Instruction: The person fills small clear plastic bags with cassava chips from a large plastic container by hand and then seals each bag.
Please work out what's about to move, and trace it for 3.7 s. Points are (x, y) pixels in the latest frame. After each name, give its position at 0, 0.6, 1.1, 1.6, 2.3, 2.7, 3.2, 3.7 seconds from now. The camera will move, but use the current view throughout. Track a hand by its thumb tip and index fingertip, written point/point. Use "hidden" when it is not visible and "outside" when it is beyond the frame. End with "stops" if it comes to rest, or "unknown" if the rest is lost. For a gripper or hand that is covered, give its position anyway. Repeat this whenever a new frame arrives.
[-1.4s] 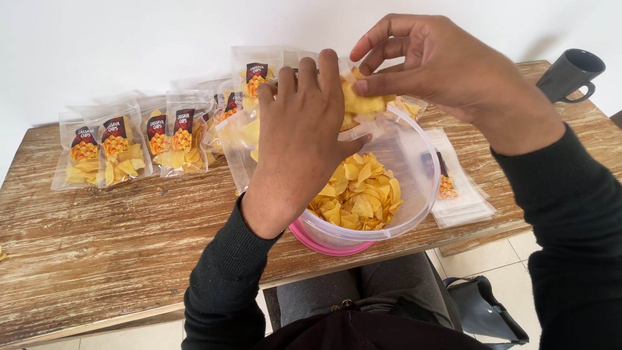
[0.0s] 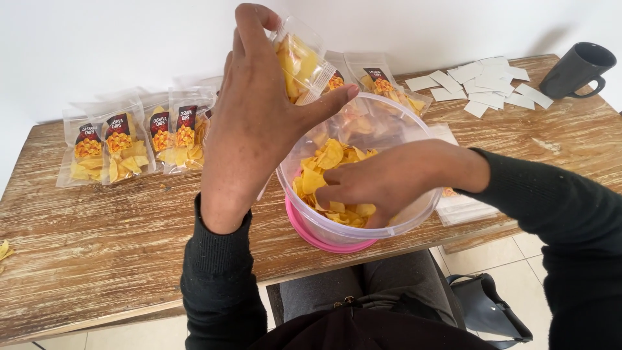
small clear plastic bag of chips: (294, 66) (290, 60) (313, 85) (323, 83) (295, 115) (316, 86) (302, 102) (329, 91)
large yellow cassava chip: hidden hidden (373, 125) (379, 43) (363, 82) (322, 75) (339, 91) (353, 81)
left hand: (352, 89)/(282, 41) (350, 85)/(281, 12) (363, 129)/(316, 49) (369, 113)/(323, 43) (376, 127)/(350, 60) (361, 119)/(316, 45) (362, 112)/(347, 38) (366, 132)/(358, 27)
right hand: (374, 230)/(332, 210) (372, 221)/(327, 205) (387, 158)/(348, 120) (385, 37)/(377, 45) (355, 82)/(346, 64) (405, 104)/(377, 78) (386, 100)/(339, 74) (374, 62)/(371, 57)

